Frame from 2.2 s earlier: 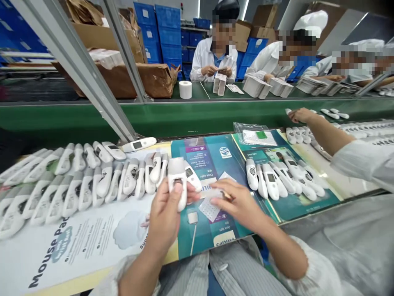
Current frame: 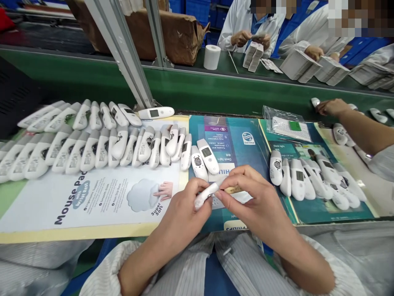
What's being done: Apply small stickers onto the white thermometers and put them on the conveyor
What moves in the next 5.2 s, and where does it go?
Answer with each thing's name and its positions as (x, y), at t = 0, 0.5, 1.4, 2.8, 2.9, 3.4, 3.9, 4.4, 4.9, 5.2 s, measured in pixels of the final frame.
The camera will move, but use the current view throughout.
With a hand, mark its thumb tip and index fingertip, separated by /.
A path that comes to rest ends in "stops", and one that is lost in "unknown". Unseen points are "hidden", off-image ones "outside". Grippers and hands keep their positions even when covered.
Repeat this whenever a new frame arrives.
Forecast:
white thermometer: (206, 195) (199, 205) (200, 206) (227, 95) (232, 93) (271, 106) stops
white thermometer: (207, 156) (207, 156) (207, 156) (207, 156) (207, 156) (205, 171) (203, 188) (201, 188) (199, 207) (198, 210)
small tan-handled picking tool: (232, 190) (225, 193) (225, 192) (242, 102) (242, 98) (270, 181) (232, 195) (229, 195) (223, 200) (222, 200)
left hand: (209, 197)/(211, 191) (211, 202)/(215, 195) (212, 200)/(215, 196) (193, 186)/(201, 184) (191, 184)/(199, 183) (228, 156)/(216, 146) (204, 193)/(203, 175) (202, 193)/(200, 176) (206, 209)/(216, 199) (203, 213)/(216, 198)
right hand: (221, 190)/(220, 194) (215, 194)/(214, 198) (215, 195)/(214, 197) (230, 101)/(234, 101) (234, 102)/(238, 100) (256, 179)/(249, 172) (226, 194)/(223, 194) (221, 195)/(222, 197) (212, 201)/(209, 203) (211, 202)/(210, 204)

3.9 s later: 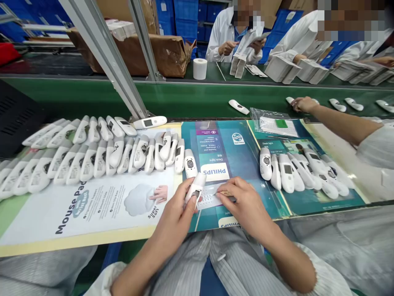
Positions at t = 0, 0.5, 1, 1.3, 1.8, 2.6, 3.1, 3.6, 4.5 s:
white thermometer: (195, 188) (194, 189) (189, 206) (187, 209) (187, 211) (186, 208) (191, 200) (213, 105) (255, 112)
white thermometer: (190, 164) (190, 164) (190, 164) (190, 164) (190, 164) (190, 164) (190, 164) (190, 164) (200, 194)
small tan-handled picking tool: (225, 193) (222, 193) (211, 196) (211, 196) (212, 197) (212, 197) (219, 196) (222, 196) (225, 197)
left hand: (195, 192)/(195, 176) (194, 193)/(193, 177) (198, 207)/(207, 196) (194, 211)/(206, 196) (196, 212)/(207, 200) (196, 206)/(209, 200) (193, 200)/(203, 196) (179, 175)/(186, 168) (199, 202)/(200, 189)
right hand: (219, 192)/(217, 193) (214, 194)/(215, 196) (201, 198)/(198, 200) (201, 199)/(199, 201) (201, 201)/(199, 202) (201, 201)/(198, 202) (210, 203)/(204, 191) (217, 106)/(221, 108) (221, 198)/(217, 199)

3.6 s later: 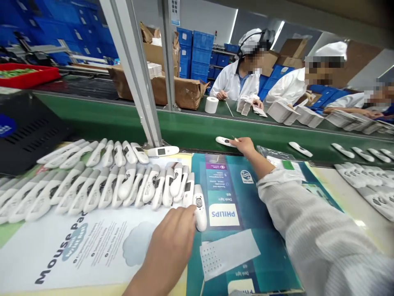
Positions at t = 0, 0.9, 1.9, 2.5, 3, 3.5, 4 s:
white thermometer: (225, 141) (331, 157) stops
white thermometer: (199, 206) (212, 244) (211, 261) (207, 267) (209, 264) (218, 253) (207, 244)
small tan-handled picking tool: (239, 253) (238, 250) (237, 253) (231, 254) (232, 253) (253, 242) (233, 233)
left hand: (192, 218)/(198, 208) (211, 255)/(211, 236) (214, 264)/(226, 242) (208, 272)/(222, 245) (213, 262)/(227, 246) (210, 257)/(221, 243) (194, 236)/(213, 226)
right hand: (228, 142)/(231, 143) (234, 250)/(228, 251) (225, 256)/(223, 255) (220, 255)/(218, 257) (220, 256)/(218, 257) (236, 256)/(232, 232) (221, 248)/(211, 227)

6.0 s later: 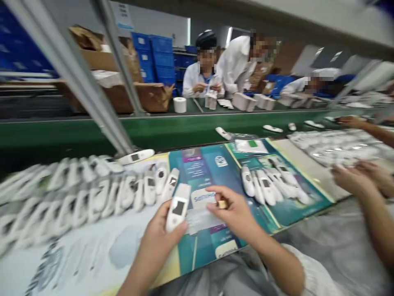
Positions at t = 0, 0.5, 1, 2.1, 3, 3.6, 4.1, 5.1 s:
white thermometer: (179, 207) (181, 216) (176, 217) (182, 233) (182, 245) (183, 243) (189, 213) (213, 134)
white thermometer: (171, 183) (171, 183) (171, 183) (171, 183) (171, 183) (171, 183) (171, 183) (179, 211)
small tan-handled picking tool: (222, 203) (206, 202) (208, 220) (204, 216) (201, 223) (201, 224) (212, 204) (214, 209)
left hand: (186, 219)/(178, 205) (184, 220)/(187, 210) (180, 216)/(182, 208) (187, 238)/(192, 224) (187, 249)/(202, 237) (188, 241)/(197, 244) (183, 214)/(190, 205) (179, 217)/(179, 211)
right hand: (201, 206)/(199, 193) (195, 210)/(195, 193) (201, 222)/(200, 222) (193, 224)/(194, 223) (191, 230)/(193, 231) (192, 234)/(193, 232) (201, 206)/(196, 198) (206, 214)/(202, 214)

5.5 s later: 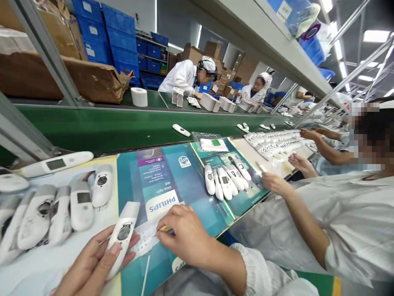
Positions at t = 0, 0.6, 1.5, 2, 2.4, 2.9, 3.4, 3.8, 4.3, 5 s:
white thermometer: (122, 234) (112, 243) (111, 269) (99, 292) outside outside (109, 213) (157, 132) (158, 168) (158, 168)
white thermometer: (102, 185) (102, 185) (102, 185) (102, 185) (102, 185) (102, 185) (102, 185) (122, 176) (122, 251) (115, 256)
small tan-handled picking tool: (165, 229) (165, 238) (157, 234) (152, 239) (152, 240) (148, 243) (165, 188) (166, 211) (167, 245) (157, 249)
left hand: (124, 232)/(123, 227) (126, 244)/(129, 231) (128, 261)/(143, 235) (127, 273)/(147, 237) (126, 269)/(147, 238) (127, 264)/(147, 239) (116, 214)/(124, 196) (113, 184)/(114, 182) (120, 257)/(128, 246) (118, 262)/(125, 246)
right hand: (159, 233)/(158, 230) (156, 241)/(154, 244) (144, 245)/(144, 244) (141, 246)/(138, 250) (141, 247)/(137, 251) (142, 241)/(141, 243) (150, 193)/(147, 183) (165, 134)/(170, 133) (160, 244)/(154, 246) (147, 253)/(145, 257)

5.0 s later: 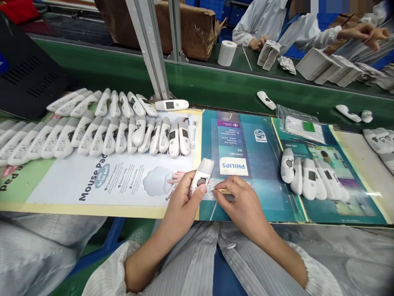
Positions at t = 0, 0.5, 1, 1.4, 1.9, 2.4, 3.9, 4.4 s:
white thermometer: (201, 178) (210, 183) (206, 194) (207, 195) (207, 193) (207, 192) (233, 96) (247, 82)
small tan-handled picking tool: (224, 192) (239, 186) (230, 187) (230, 189) (230, 188) (231, 187) (250, 100) hidden
left hand: (205, 183)/(206, 176) (207, 187)/(208, 178) (210, 195)/(219, 194) (211, 197)/(219, 194) (213, 194)/(219, 189) (214, 194)/(218, 186) (187, 136)/(186, 134) unknown
right hand: (217, 190)/(214, 191) (225, 187)/(225, 188) (219, 189)/(217, 191) (218, 190)/(217, 192) (220, 188)/(218, 189) (220, 186)/(219, 189) (236, 105)/(239, 109) (245, 93)/(249, 89)

